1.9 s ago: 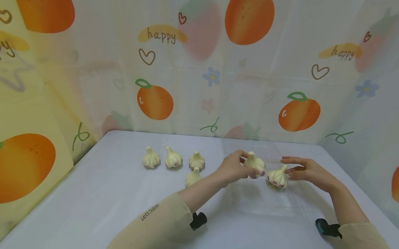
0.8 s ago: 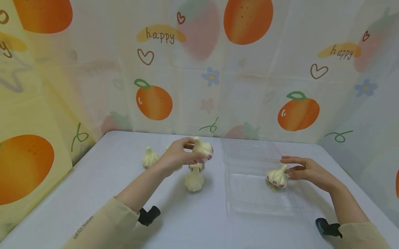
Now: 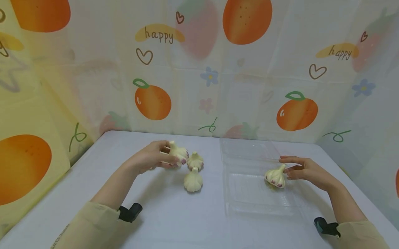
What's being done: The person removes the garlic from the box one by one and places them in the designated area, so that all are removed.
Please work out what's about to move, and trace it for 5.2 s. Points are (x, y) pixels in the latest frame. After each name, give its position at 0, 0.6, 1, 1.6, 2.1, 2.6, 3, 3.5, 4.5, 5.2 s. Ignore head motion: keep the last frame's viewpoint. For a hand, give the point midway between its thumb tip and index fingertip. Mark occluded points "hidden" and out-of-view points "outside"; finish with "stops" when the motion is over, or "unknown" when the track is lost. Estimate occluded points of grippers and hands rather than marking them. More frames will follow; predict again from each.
white garlic bulb: (178, 155) (170, 170) (168, 176) (167, 178) stops
left hand: (174, 153) (165, 166) (164, 172) (163, 174) (164, 179) (164, 178) (163, 175) (160, 164) (192, 145) (236, 157)

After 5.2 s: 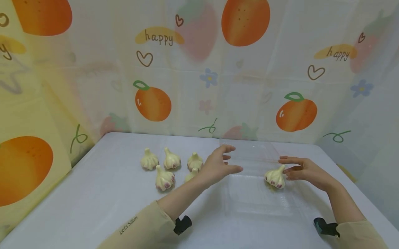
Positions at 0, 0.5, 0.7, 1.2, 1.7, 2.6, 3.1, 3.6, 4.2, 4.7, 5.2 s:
white garlic bulb: (275, 178) (275, 178) (275, 178) (275, 178) (278, 178) (277, 178) (278, 178) (277, 174) (277, 170) (267, 159) (244, 146)
left hand: (235, 158) (258, 163) (262, 163) (271, 166) (271, 173) (271, 176) (271, 180) (270, 177) (271, 172) (262, 162) (240, 147)

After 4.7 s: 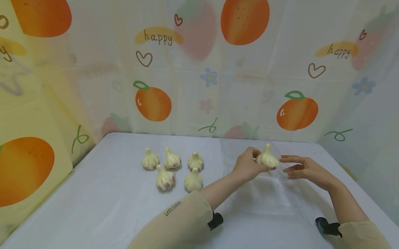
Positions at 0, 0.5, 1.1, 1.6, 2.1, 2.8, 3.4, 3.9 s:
white garlic bulb: (267, 158) (244, 145) (215, 132) (185, 129) (160, 130) (147, 144) (141, 165) (143, 174)
left hand: (262, 161) (240, 147) (209, 135) (180, 133) (156, 134) (141, 145) (135, 166) (136, 173)

